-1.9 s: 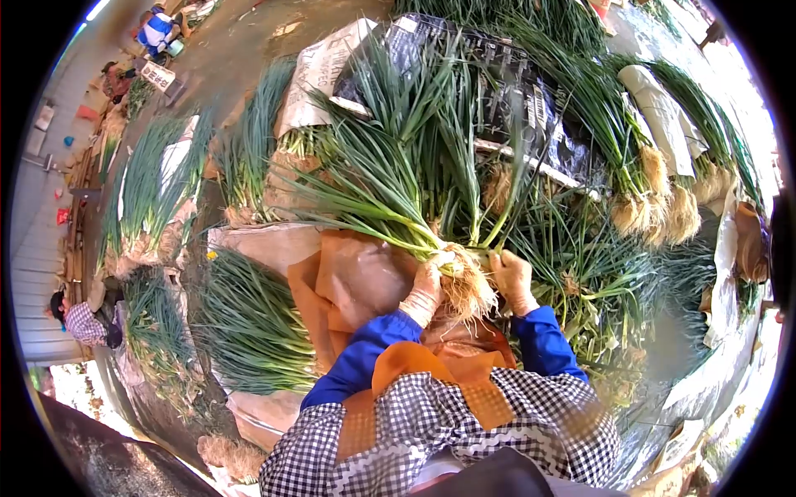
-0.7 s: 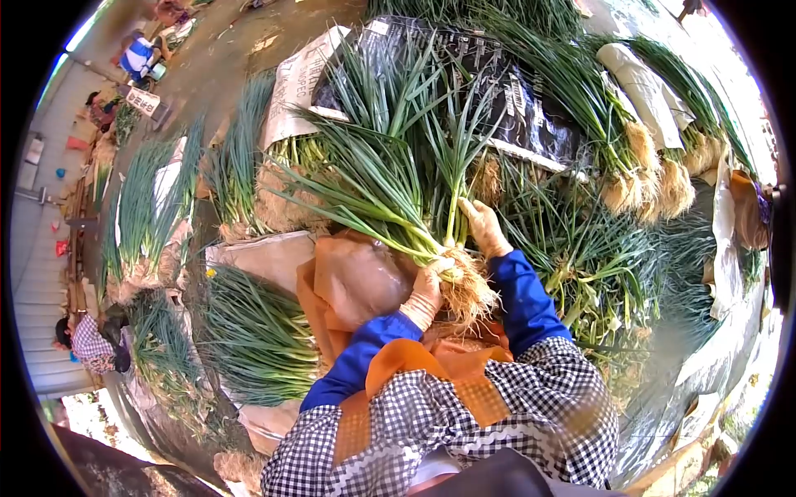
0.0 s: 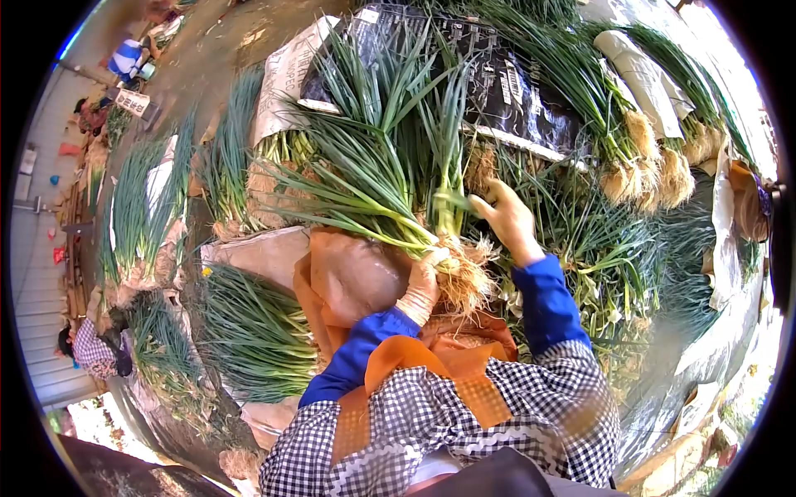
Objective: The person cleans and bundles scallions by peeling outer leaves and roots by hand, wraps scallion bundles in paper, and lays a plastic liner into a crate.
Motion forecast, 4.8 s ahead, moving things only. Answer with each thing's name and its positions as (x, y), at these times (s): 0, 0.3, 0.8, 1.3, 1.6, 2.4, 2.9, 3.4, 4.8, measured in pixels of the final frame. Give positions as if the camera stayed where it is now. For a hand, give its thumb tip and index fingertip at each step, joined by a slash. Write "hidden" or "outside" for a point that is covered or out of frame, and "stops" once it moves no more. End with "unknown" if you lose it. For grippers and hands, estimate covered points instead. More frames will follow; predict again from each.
left hand: (441, 252)/(445, 244) (436, 249)/(440, 243) (436, 249)/(436, 241) (426, 250)/(434, 243) (420, 252)/(432, 243) (420, 252)/(431, 246) (426, 251)/(431, 243) (431, 255)/(436, 249) (413, 264)/(428, 248)
right hand: (480, 203)/(491, 191) (489, 244)/(491, 252) (452, 243)/(450, 236) (464, 177)/(440, 189) (452, 187)/(432, 197) (448, 202)/(432, 211) (451, 217)/(443, 220) (512, 251)/(518, 244) (445, 188)/(421, 204)

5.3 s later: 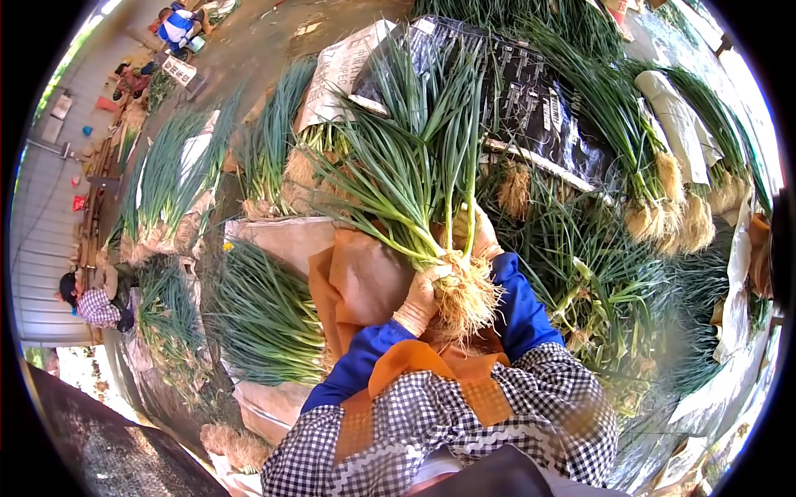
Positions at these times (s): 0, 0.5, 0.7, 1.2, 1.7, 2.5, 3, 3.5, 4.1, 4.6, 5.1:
handful of scallions with roots: (425, 214) (427, 217) (428, 216) (428, 216) (429, 215) (423, 215) (428, 212) (426, 207) (426, 212) (428, 212) (405, 228)
left hand: (444, 265)/(453, 258) (445, 266)/(453, 256) (439, 263)/(452, 257) (439, 262)/(452, 254) (441, 263)/(451, 257) (426, 255)/(440, 244) (437, 258)/(446, 249) (432, 252)/(438, 246) (429, 257)/(443, 252) (429, 253)/(444, 244) (432, 277)/(437, 271)
right hand: (471, 198)/(465, 214) (495, 242)/(486, 237) (479, 203)/(455, 205) (498, 259)/(493, 245) (501, 286)/(498, 283) (471, 286)/(475, 284) (486, 213)/(466, 224) (495, 303)/(503, 301) (457, 248)/(451, 243) (522, 289)/(518, 279) (480, 232)/(477, 237)

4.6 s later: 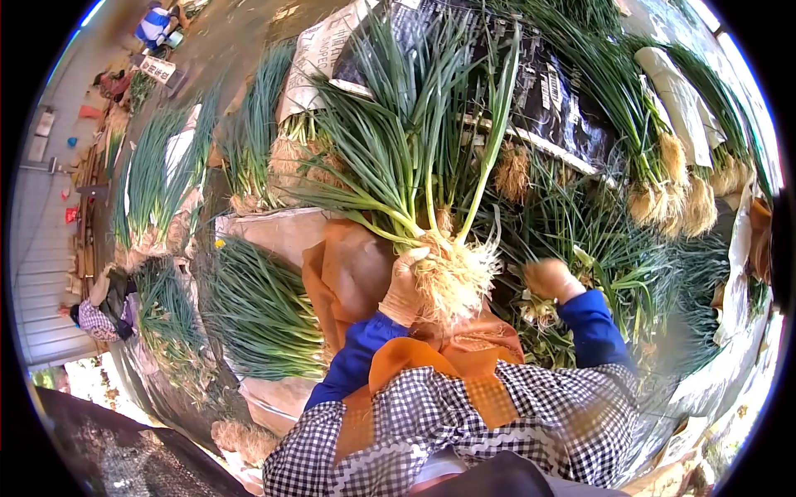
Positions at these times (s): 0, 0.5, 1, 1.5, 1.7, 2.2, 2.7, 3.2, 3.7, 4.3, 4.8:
handful of scallions with roots: (420, 205) (397, 221) (405, 217) (240, 257) (201, 294) (197, 354) (228, 373) (280, 377) hidden hidden hidden
large bundle of cleaned scallions: (264, 313) (264, 313) (264, 313) (264, 313) (264, 313) (264, 313) (264, 313) (264, 313) (264, 313) (264, 313) (280, 380)
tan wrapping sheet: (269, 306) (269, 306) (269, 306) (269, 306) (269, 306) (269, 306) (269, 306) (269, 306) (293, 358) (280, 375) (252, 384)
left hand: (424, 249)/(439, 239) (428, 273)/(433, 267) (436, 274)/(444, 271) (317, 302)/(329, 284) (281, 323)/(290, 301) (228, 380)/(226, 351) (249, 381)/(246, 363) (301, 378)/(288, 383) (304, 431)/(298, 433) (303, 439)/(306, 443) (260, 410)/(266, 398)
right hand: (523, 278)/(518, 267) (477, 222)/(475, 228) (434, 193)/(433, 188) (433, 206)/(426, 165) (265, 316)/(250, 283) (223, 310)/(214, 290) (312, 188)/(323, 191) (300, 217)/(305, 213) (297, 224)/(304, 220) (261, 293)/(271, 276) (288, 405)/(287, 399)

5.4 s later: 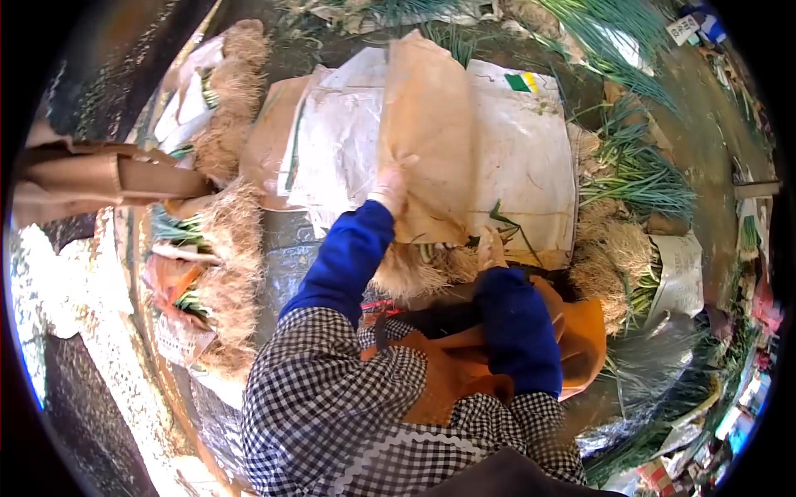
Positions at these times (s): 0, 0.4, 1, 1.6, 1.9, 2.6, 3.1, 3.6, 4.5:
large bundle of cleaned scallions: (427, 168) (271, 223) (195, 364) (173, 234) (183, 235) (181, 244) (185, 228) (179, 234) (179, 234)
tan wrapping sheet: (427, 143) (237, 238) (162, 368) (146, 238) (155, 236) (159, 245) (159, 234) (141, 231) (141, 231)
left hand: (415, 157)/(411, 150) (228, 297)/(225, 269) (145, 380)/(143, 361) (147, 255)/(142, 254) (152, 252)/(153, 250) (161, 250)/(166, 251) (169, 250)/(163, 255) (323, 238)/(319, 225) (535, 283)/(538, 273)
right hand: (490, 226)/(477, 218) (381, 292)/(362, 262) (238, 351)/(241, 349) (196, 199)/(199, 206) (222, 207)/(229, 205) (178, 223)/(173, 218) (293, 246)/(295, 241) (596, 306)/(601, 301) (569, 387)/(566, 383)

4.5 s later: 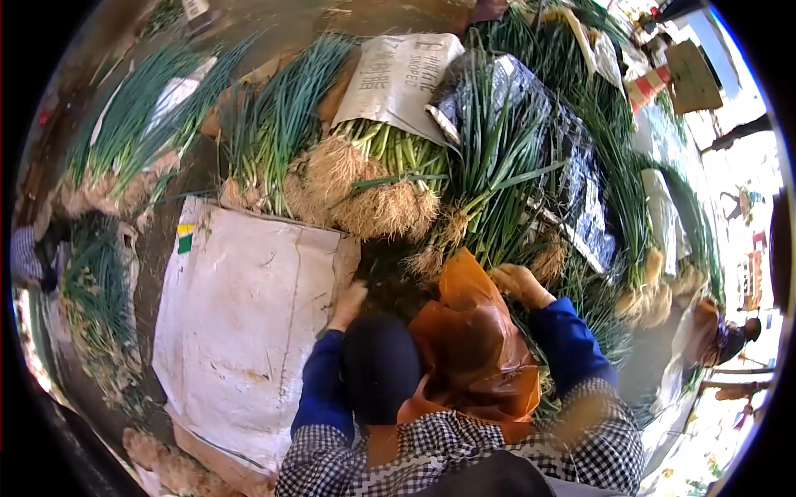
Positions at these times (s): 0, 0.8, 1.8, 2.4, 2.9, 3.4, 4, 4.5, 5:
black printed plastic sack: (537, 149) (572, 162) (145, 168) (233, 359) (237, 374) (231, 378) (242, 352) (253, 330) (261, 317)
left hand: (360, 298)/(355, 287) (448, 100)/(452, 110) unknown
right hand: (494, 277)/(490, 275) (590, 266)/(603, 253) (326, 219)/(310, 179) (317, 320)/(320, 319) (273, 262)/(272, 240) (256, 242)/(248, 231) (340, 261)/(335, 247) (338, 289)/(321, 286) (344, 288)/(334, 277)

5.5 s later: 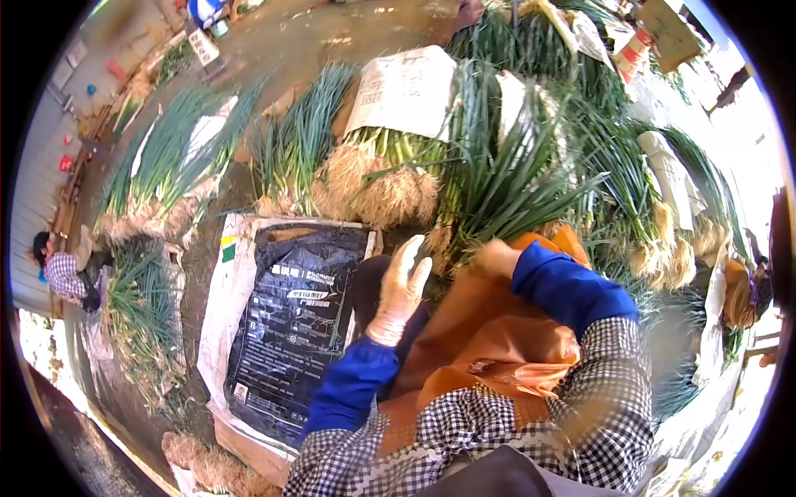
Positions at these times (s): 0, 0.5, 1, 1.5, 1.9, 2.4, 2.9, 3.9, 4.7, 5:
loose bunch of unpeeled scallions: (498, 199) (498, 199) (512, 192) (525, 111) (529, 151) (519, 148) (520, 146) (505, 146) stops
bunch of long scallions with pale roots: (616, 186) (616, 186) (616, 186) (616, 186) (622, 196) (617, 188) (541, 190) (540, 174) stops
small bunch of scallions with tan roots: hidden (642, 190) (642, 190) (642, 190) (642, 190) (642, 190) (642, 190) (607, 156) (618, 183) (618, 183)
left hand: (427, 262)/(418, 240) (320, 257)/(320, 227) (484, 229)/(466, 191) (538, 118)/(515, 99) (557, 205)/(560, 176) (550, 209)/(552, 185) (547, 178)/(544, 164) (563, 227)/(558, 191) (530, 220)/(535, 191) (526, 215)/(528, 189)
right hand: (475, 269)/(473, 266) (524, 247)/(522, 242) (491, 237)/(502, 225) (534, 118)/(549, 102) (657, 236)/(670, 237) (644, 226)/(650, 224) (569, 252)/(564, 237) (634, 161)/(630, 150) (574, 363)/(574, 358) (574, 310)/(577, 302)

